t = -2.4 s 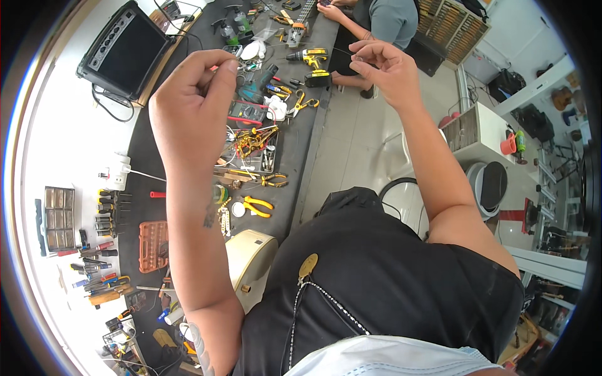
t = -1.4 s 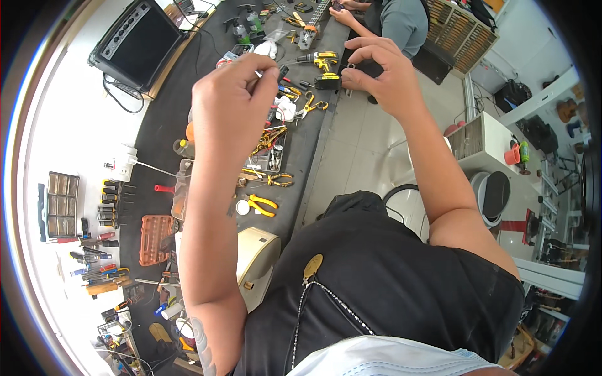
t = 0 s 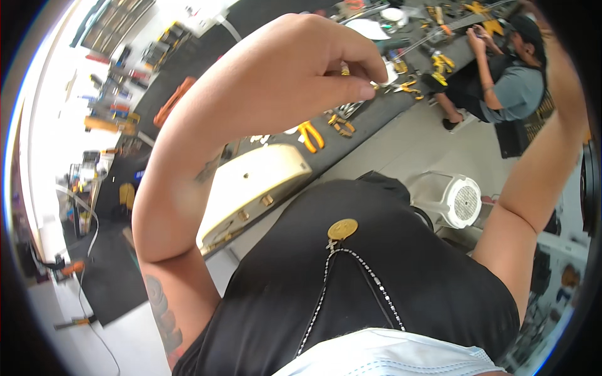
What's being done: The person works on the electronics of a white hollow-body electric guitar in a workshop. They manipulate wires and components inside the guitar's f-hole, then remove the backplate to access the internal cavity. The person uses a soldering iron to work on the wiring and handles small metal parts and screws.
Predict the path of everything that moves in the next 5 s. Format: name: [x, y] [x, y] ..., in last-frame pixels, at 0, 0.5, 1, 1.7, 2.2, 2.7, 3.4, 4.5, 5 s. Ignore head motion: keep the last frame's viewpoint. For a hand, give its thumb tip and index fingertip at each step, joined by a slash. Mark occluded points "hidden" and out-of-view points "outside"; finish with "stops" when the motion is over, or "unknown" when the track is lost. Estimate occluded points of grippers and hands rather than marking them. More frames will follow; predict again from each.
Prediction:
thin metal guide wire: [442, 45] [330, 93] [325, 102] [291, 130] stops
left hand: [364, 92]/[370, 75] [251, 157]/[257, 146] [252, 158]/[254, 155] [253, 158]/[253, 155] [253, 160]/[254, 156] [253, 159]/[253, 156] [254, 160]/[253, 156] [249, 158]/[251, 155] [249, 157]/[249, 156]

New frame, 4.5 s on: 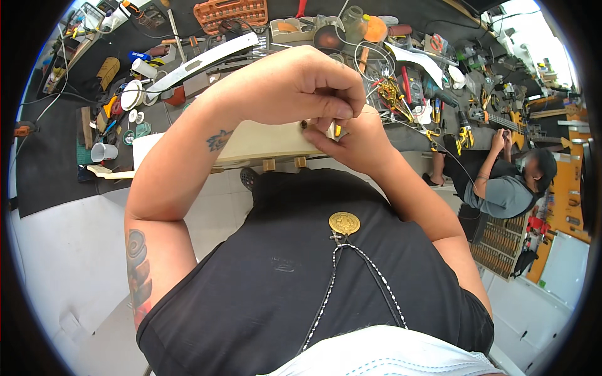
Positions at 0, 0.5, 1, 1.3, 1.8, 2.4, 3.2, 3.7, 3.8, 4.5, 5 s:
left hand: [341, 110]/[347, 110] [341, 110]/[344, 109] [343, 110]/[345, 109] [343, 109]/[346, 109] [343, 108]/[346, 108] [344, 107]/[345, 106] [347, 102]/[345, 102] stops

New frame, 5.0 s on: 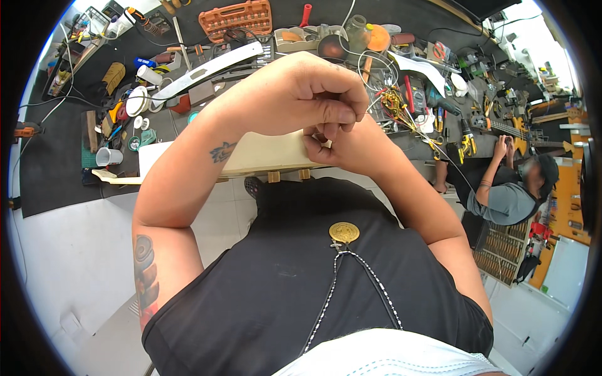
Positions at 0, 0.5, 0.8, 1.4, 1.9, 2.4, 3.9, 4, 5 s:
thin metal guide wire: [412, 131] [413, 133] [414, 134] [414, 132] [413, 129] hidden [433, 133] [432, 132] [380, 139]
small steel wrench: hidden hidden hidden hidden hidden hidden [121, 171] [121, 171] [166, 144]
right hand: [315, 144]/[314, 135] [317, 145]/[323, 138] [316, 146]/[319, 136] [314, 143]/[320, 135] [317, 142]/[320, 134] [314, 143]/[318, 133] [324, 139]/[321, 125] [324, 137]/[322, 124] [426, 124]/[423, 119]

